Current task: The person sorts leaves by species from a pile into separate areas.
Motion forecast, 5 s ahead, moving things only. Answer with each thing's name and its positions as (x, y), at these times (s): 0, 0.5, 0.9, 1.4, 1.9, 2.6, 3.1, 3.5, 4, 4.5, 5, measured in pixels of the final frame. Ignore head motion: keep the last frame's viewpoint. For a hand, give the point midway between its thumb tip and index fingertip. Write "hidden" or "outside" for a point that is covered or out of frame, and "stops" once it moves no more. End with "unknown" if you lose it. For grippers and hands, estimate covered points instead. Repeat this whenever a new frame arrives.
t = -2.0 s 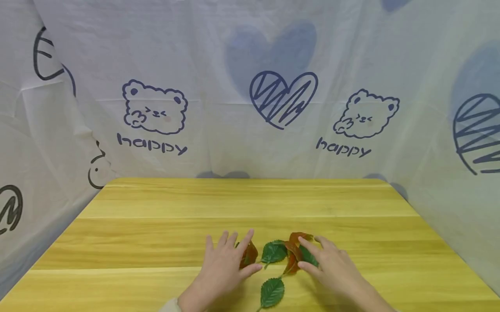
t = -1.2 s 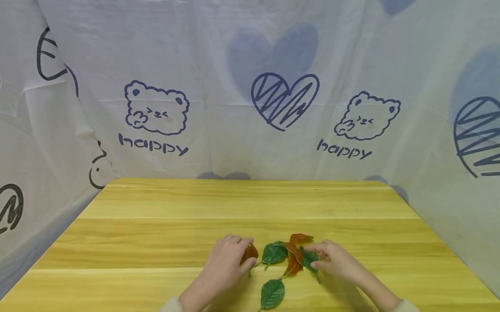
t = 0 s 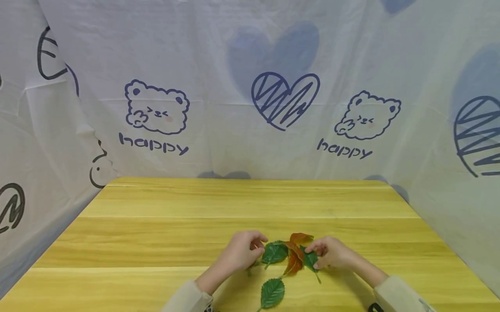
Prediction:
narrow red leaf: (292, 264) (292, 264) (292, 264) (292, 264) (295, 263) (286, 255) (265, 238) (244, 228) (225, 219) (210, 216) (203, 217)
left hand: (264, 242) (267, 242) (275, 244) (286, 251) (291, 256) (282, 247) (261, 233) (242, 223) (223, 216) (209, 211) (202, 212)

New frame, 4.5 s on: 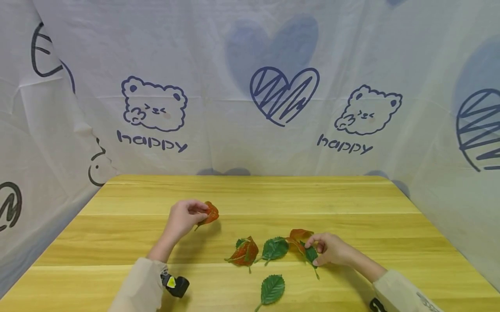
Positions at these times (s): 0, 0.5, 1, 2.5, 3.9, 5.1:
narrow red leaf: (209, 213) (202, 214) (201, 219) (200, 222) stops
left hand: (209, 209) (202, 210) (199, 212) (199, 210) (252, 234) (250, 245)

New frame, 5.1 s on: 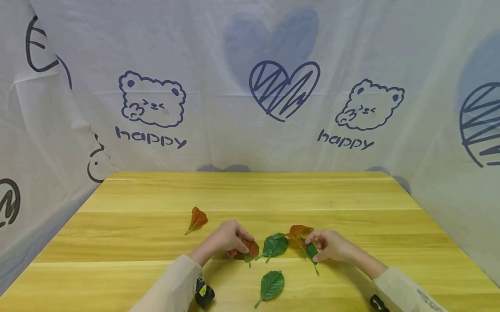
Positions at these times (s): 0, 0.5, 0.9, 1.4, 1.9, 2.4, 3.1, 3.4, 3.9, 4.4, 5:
green serrated leaf: (272, 285) (272, 285) (272, 285) (272, 285) (272, 285) (272, 285) (273, 285) (273, 289) (275, 283) (286, 267) (306, 241)
right hand: (304, 248) (304, 248) (305, 246) (306, 239) (285, 249) (269, 264) (269, 274) (274, 277) (276, 272) (291, 259) (305, 237)

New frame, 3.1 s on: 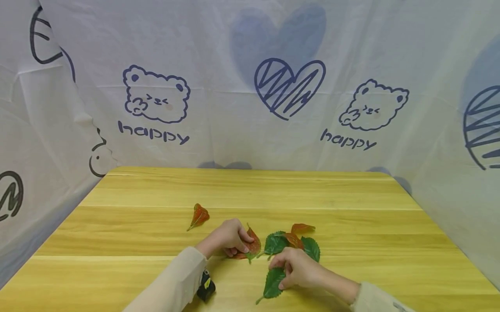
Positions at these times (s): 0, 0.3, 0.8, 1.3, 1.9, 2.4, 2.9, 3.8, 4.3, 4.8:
green serrated leaf: (274, 283) (275, 287) (277, 280) (288, 265) (309, 240) (325, 229) (334, 216) (324, 214) (320, 218) (320, 218)
right hand: (271, 272) (277, 275) (279, 270) (294, 257) (308, 236) (322, 219) (326, 211) (319, 209) (314, 213) (317, 214)

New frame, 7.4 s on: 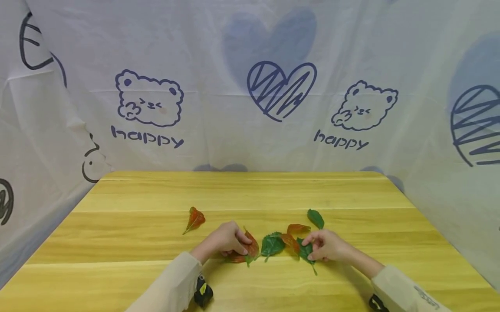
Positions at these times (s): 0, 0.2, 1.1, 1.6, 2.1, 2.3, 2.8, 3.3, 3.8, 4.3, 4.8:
orange-red leaf: (291, 244) (291, 244) (291, 244) (291, 244) (293, 246) (293, 246) (289, 237) (285, 225) (270, 222) (258, 218) (239, 211)
left hand: (248, 243) (251, 243) (267, 230) (278, 232) (285, 236) (286, 236) (286, 230) (279, 224) (267, 218) (256, 213) (239, 207)

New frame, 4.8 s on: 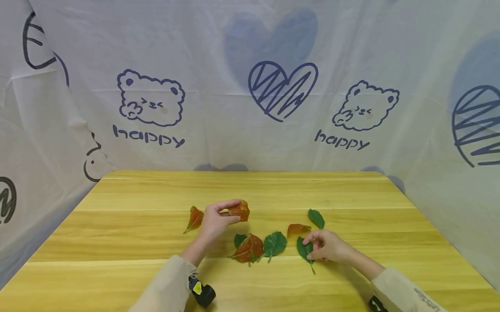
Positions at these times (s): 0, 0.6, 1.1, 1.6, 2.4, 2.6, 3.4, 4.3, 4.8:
orange-red leaf: (240, 211) (225, 209) (213, 214) (207, 217) stops
left hand: (240, 206) (222, 201) (213, 204) (207, 207) (209, 206) (210, 205) (231, 212) (252, 229) (253, 239)

